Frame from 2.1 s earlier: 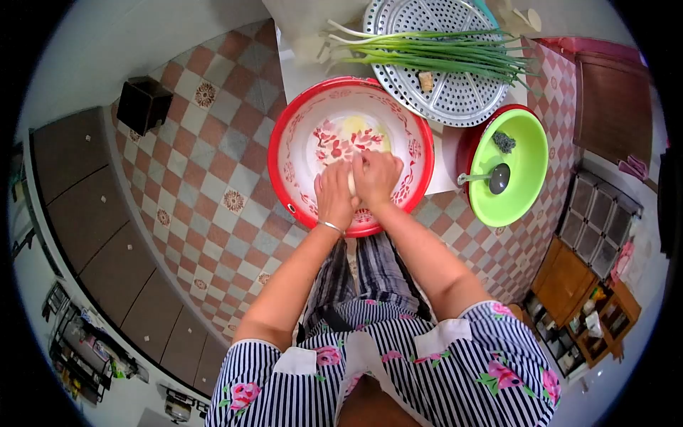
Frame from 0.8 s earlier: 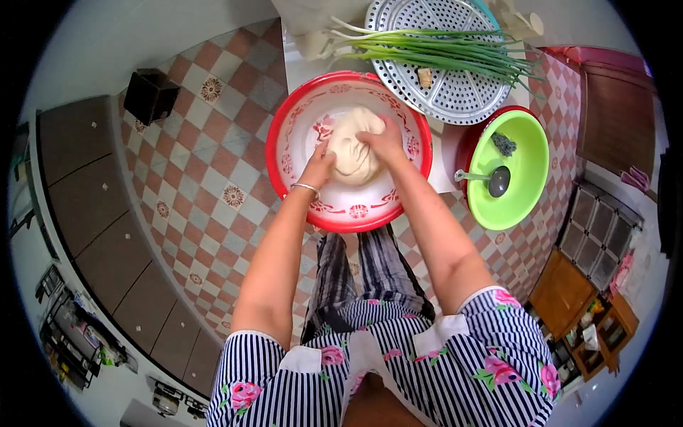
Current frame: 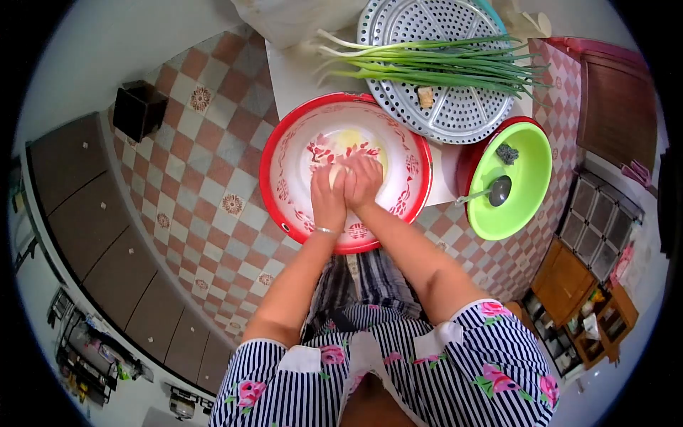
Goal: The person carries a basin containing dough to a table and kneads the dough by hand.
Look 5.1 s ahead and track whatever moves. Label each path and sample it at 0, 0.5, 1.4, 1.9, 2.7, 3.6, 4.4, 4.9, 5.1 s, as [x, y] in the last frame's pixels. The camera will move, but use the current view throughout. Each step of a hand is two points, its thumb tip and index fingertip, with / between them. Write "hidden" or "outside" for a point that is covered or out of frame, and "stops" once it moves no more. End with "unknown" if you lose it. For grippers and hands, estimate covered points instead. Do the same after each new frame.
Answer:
pale dough ball: [345, 179] [349, 172] [346, 170] [342, 168] [346, 168] [341, 185] [341, 165] [336, 175] [347, 186]
left hand: [345, 186]/[345, 170] [330, 147]/[326, 124] [329, 157]/[325, 138] [340, 169]/[329, 146] [327, 150]/[325, 138] [340, 191]/[338, 170] [331, 162]/[322, 137] [318, 146]/[328, 141] [351, 205]/[343, 174]
right hand: [348, 170]/[346, 165] [337, 120]/[340, 126] [332, 135]/[336, 134] [329, 129]/[334, 135] [326, 127]/[333, 127] [341, 177]/[344, 167] [347, 133]/[362, 122] [332, 177]/[332, 154] [354, 161]/[350, 164]

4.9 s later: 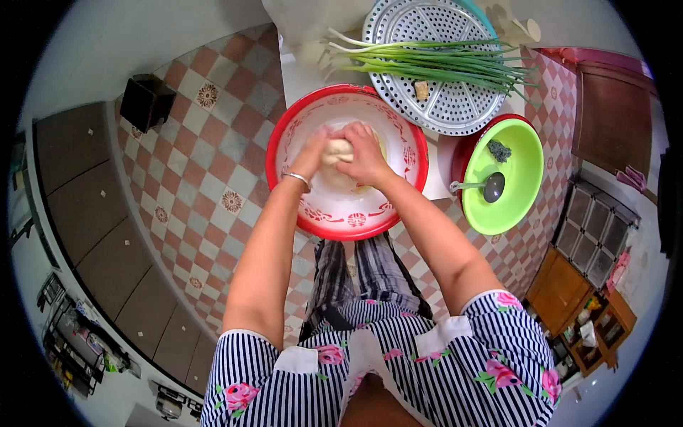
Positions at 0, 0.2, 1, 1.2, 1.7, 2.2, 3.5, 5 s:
pale dough ball: [340, 158] [350, 169] [347, 154] [348, 158] [344, 167] [350, 156] [355, 153] [343, 159]
left hand: [325, 129]/[333, 129] [353, 187]/[347, 157] [330, 138]/[322, 121] [336, 148]/[326, 127] [343, 176]/[343, 156] [331, 132]/[328, 125] [338, 140]/[326, 118] [337, 153]/[337, 130]
right hand: [337, 159]/[338, 138] [357, 146]/[354, 150] [337, 113]/[339, 115] [342, 111]/[341, 121] [353, 158]/[354, 152] [335, 106]/[342, 112] [323, 112]/[335, 115] [344, 129]/[343, 131]

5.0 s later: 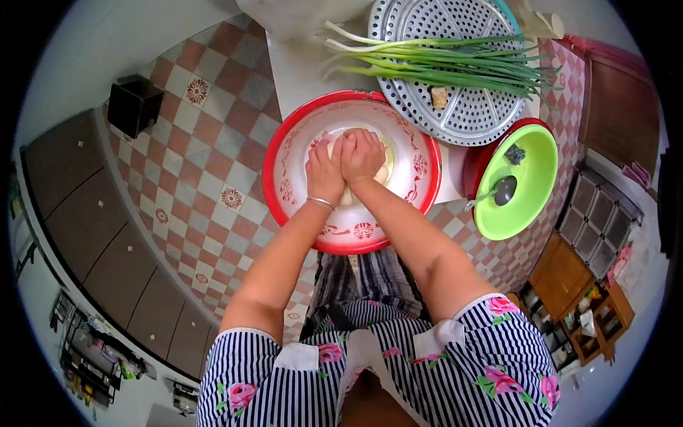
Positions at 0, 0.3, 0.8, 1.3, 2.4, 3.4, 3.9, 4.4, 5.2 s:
pale dough ball: [348, 171] [352, 172] [354, 202] [353, 176] [346, 161] [344, 166] [349, 160] [355, 158] [344, 171]
left hand: [340, 162]/[339, 138] [340, 152]/[335, 128] [355, 214]/[354, 190] [340, 164]/[338, 145] [337, 150]/[337, 133] [334, 170]/[332, 149] [340, 148]/[327, 129] [327, 161]/[323, 152] [339, 180]/[338, 162]
right hand: [348, 138]/[347, 139] [345, 119]/[347, 125] [363, 193]/[361, 188] [348, 138]/[348, 136] [345, 129]/[347, 129] [349, 150]/[348, 147] [336, 119]/[343, 121] [355, 148]/[369, 121] [358, 160]/[353, 155]

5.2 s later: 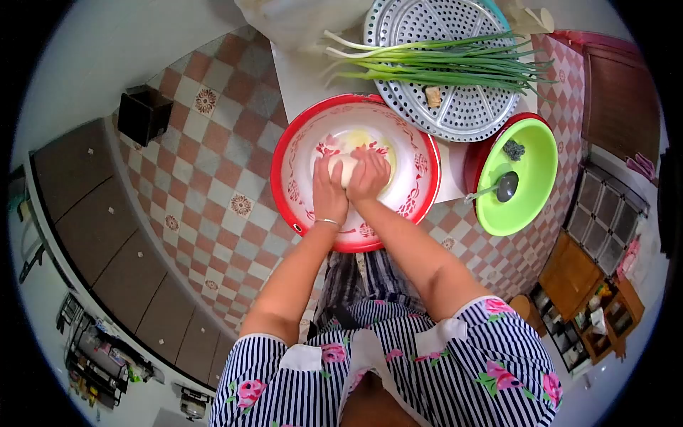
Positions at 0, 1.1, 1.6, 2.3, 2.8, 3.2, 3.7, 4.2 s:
pale dough ball: [347, 171] [345, 185] [352, 164] [347, 181] [358, 162] [351, 162] [340, 170] [351, 192]
left hand: [343, 180]/[341, 162] [343, 190]/[346, 169] [335, 145]/[332, 131] [345, 188]/[344, 168] [341, 154]/[330, 133] [333, 163]/[318, 139] [329, 161]/[313, 145] [357, 209]/[355, 189]
right hand: [359, 160]/[354, 155] [353, 176]/[353, 168] [336, 118]/[343, 121] [354, 171]/[353, 163] [326, 126]/[338, 120] [362, 154]/[378, 144] [349, 171]/[340, 159] [359, 185]/[357, 178]

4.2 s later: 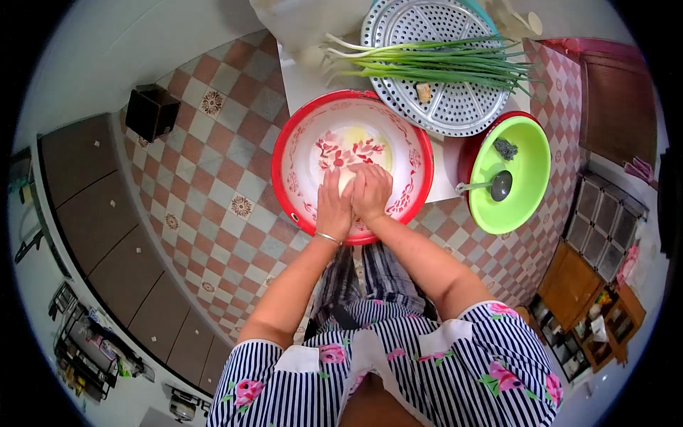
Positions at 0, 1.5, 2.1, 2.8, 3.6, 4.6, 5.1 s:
pale dough ball: [348, 183] [348, 169] [359, 163] [352, 170] [352, 165] [351, 168] [358, 167]
left hand: [353, 201]/[352, 179] [345, 176]/[347, 155] [352, 161]/[337, 136] [354, 192]/[337, 158] [334, 169]/[331, 159] [310, 164]/[313, 165] [241, 221]/[228, 208]
right hand: [355, 175]/[353, 170] [355, 161]/[355, 154] [344, 121]/[347, 128] [360, 155]/[359, 149] [349, 131]/[350, 136] [357, 130]/[353, 135] [383, 148]/[390, 138]

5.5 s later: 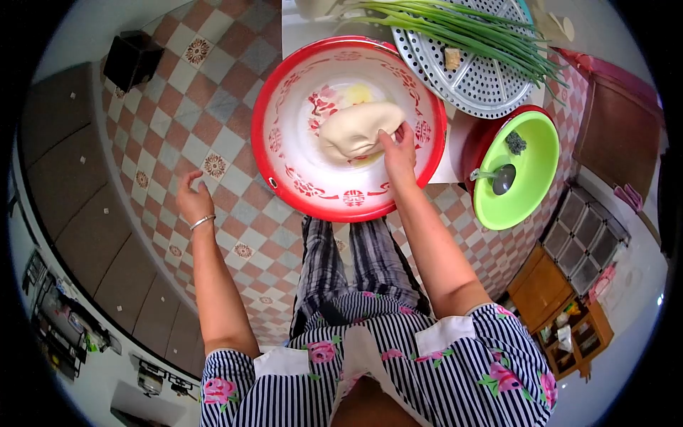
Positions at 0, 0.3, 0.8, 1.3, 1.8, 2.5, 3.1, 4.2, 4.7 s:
pale dough ball: [360, 129] [359, 130] [368, 127] [366, 129] [358, 147] [351, 165] [361, 133] [347, 121] [353, 131]
left hand: [205, 183]/[196, 169] [303, 153]/[304, 143] [352, 123]/[350, 119] [346, 122]/[345, 122] [218, 146]/[217, 146] [210, 179]/[193, 169] [211, 186]/[200, 173] [343, 121]/[330, 93] [358, 117]/[337, 97]
right hand: [379, 130]/[398, 118] [378, 122]/[398, 118] [373, 126]/[393, 124] [368, 133]/[393, 123] [366, 174]/[370, 153] [359, 203]/[351, 191] [383, 105]/[380, 107] [354, 93]/[350, 94] [352, 73]/[346, 90]

